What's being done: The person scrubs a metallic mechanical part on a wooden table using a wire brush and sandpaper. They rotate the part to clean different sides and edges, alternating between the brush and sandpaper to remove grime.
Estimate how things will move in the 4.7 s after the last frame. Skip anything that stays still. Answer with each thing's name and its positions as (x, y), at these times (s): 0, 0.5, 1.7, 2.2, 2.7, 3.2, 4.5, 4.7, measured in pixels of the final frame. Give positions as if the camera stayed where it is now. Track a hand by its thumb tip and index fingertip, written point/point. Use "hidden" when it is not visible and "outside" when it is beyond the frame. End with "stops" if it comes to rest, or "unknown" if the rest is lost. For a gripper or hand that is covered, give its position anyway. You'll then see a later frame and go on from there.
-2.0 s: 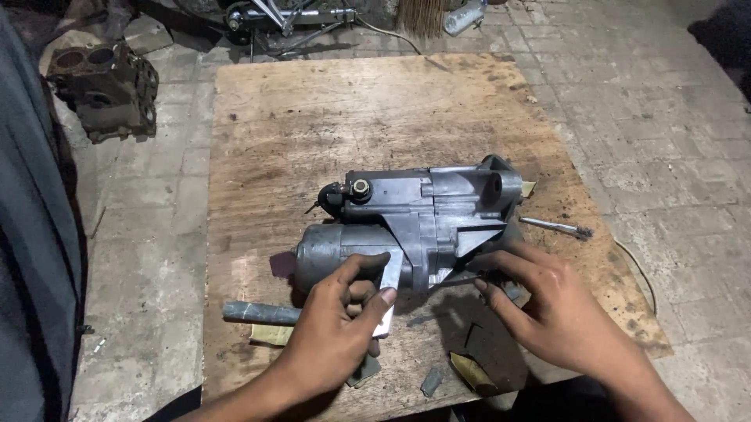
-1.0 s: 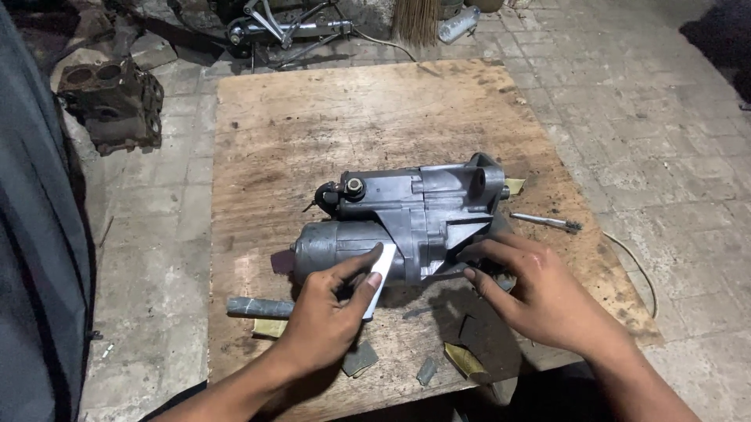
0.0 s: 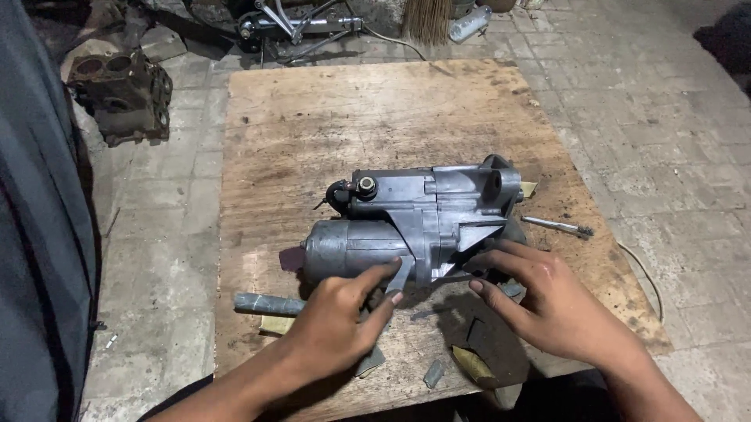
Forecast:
flat metal scraper blade: (395, 286) (370, 272) (375, 289) (376, 291) (374, 290) (327, 252) (330, 264) (283, 225)
left hand: (401, 304)/(400, 264) (375, 285)/(377, 245) (390, 289)/(398, 255) (394, 288)/(402, 254) (394, 288)/(401, 253) (333, 255)/(337, 223) (320, 268)/(333, 243) (273, 231)/(286, 223)

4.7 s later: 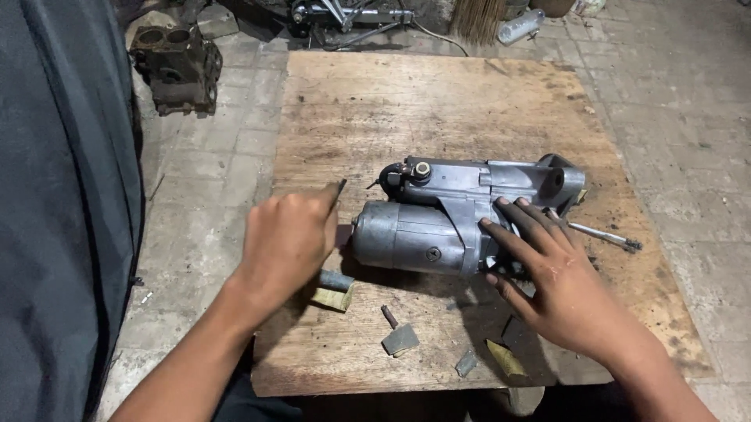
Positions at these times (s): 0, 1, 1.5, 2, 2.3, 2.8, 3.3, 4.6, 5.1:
flat metal scraper blade: (336, 199) (352, 226) (340, 222) (343, 206) (351, 226) (347, 225) (343, 222) (341, 222) (347, 232)
left hand: (327, 203)/(338, 199) (355, 223)/(359, 208) (355, 224)/(361, 195) (343, 215)/(360, 193) (368, 226)/(379, 198) (363, 228)/(375, 200) (349, 225)/(361, 207) (346, 230)/(350, 205) (355, 237)/(366, 214)
right hand: (490, 281)/(482, 222) (493, 288)/(485, 224) (496, 292)/(488, 227) (498, 293)/(487, 229) (498, 294)/(488, 228) stops

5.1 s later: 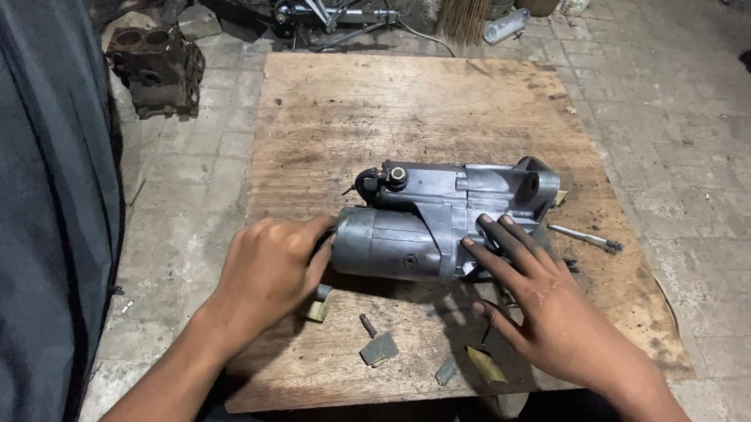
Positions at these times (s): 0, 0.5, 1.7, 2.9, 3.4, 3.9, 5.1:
flat metal scraper blade: (323, 241) (324, 235) (322, 237) (325, 236) (368, 288) hidden hidden
left hand: (331, 246)/(342, 222) (334, 243)/(341, 216) (328, 245)/(338, 210) (336, 255)/(344, 239) (368, 290)/(380, 274) (354, 281)/(394, 272) (369, 288)/(394, 289)

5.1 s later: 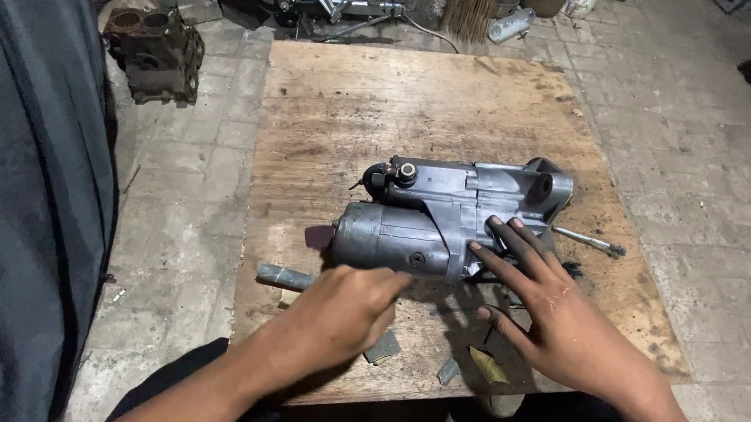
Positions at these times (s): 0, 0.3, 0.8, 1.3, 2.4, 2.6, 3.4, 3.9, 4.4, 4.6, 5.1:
flat metal scraper blade: hidden (358, 250) (416, 306) (420, 289) (438, 250) (435, 254) (439, 256) (428, 275) (436, 259) (439, 253) (425, 274)
left hand: (373, 286)/(399, 287) (364, 264)/(377, 245) (421, 282)/(410, 313) (419, 266)/(421, 296) (405, 256)/(415, 249) (402, 257)/(413, 251) (414, 262)/(417, 252) (407, 270)/(413, 258) (409, 266)/(415, 252) (410, 260)/(417, 247) (407, 271)/(411, 258)
right hand: (482, 314)/(471, 245) (480, 313)/(471, 249) (413, 372)/(422, 339) (434, 331)/(430, 308) (462, 242)/(460, 251) (460, 249)/(461, 254) (468, 251)/(472, 270) (451, 292)/(446, 289) (464, 265)/(462, 267) (472, 250)/(473, 266) (443, 316)/(441, 293)

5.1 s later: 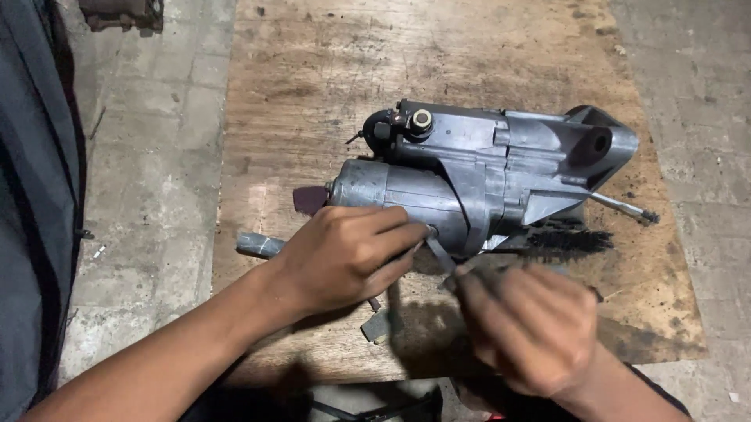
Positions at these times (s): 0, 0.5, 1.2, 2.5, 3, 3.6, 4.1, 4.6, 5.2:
flat metal scraper blade: (442, 256) (466, 230) (449, 248) (466, 244) (468, 245) (464, 248) (465, 234) (452, 253) (432, 272)
left hand: (419, 250)/(425, 234) (428, 239)/(435, 226) (421, 241)/(436, 225) (418, 243)/(431, 223) (408, 230)/(421, 225) (417, 235)/(426, 230) (414, 236)/(425, 229) (421, 251)/(429, 224) (420, 257)/(401, 271)
right hand: (467, 313)/(462, 281) (504, 230)/(501, 247) (485, 275)/(482, 263) (496, 255)/(488, 256) (514, 251)/(497, 253) (496, 264)/(481, 257) (504, 230)/(495, 259) (489, 278)/(480, 268) (456, 339)/(438, 299)

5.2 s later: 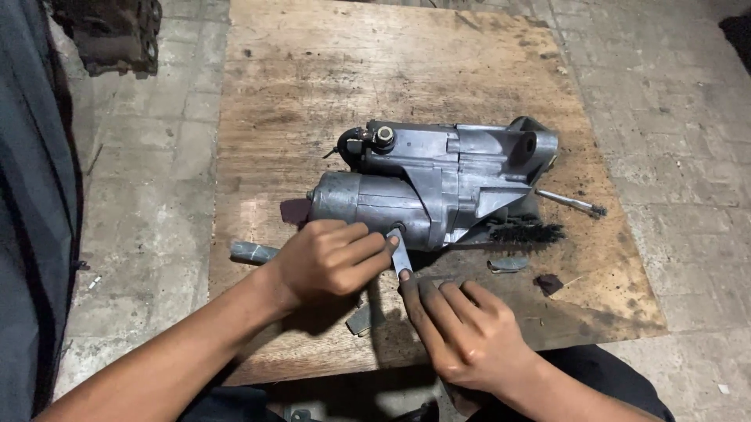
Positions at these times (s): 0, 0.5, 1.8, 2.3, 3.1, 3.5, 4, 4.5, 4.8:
flat metal scraper blade: (400, 258) (405, 261) (408, 268) (408, 256) (399, 267) (403, 268) (409, 271) (420, 237) (414, 242)
left hand: (390, 247)/(376, 262) (400, 244)/(375, 266) (399, 239)/(380, 270) (386, 240)/(387, 257) (378, 239)/(377, 257) (393, 235)/(386, 245) (395, 248)/(380, 256) (388, 235)/(397, 226) (386, 234)/(388, 225)
right hand: (420, 308)/(406, 279) (426, 312)/(408, 281) (423, 306)/(403, 286) (424, 273)/(415, 246) (398, 293)/(386, 279) (409, 309)/(386, 289) (411, 314)/(399, 286) (439, 260)/(445, 247) (438, 256)/(442, 244)

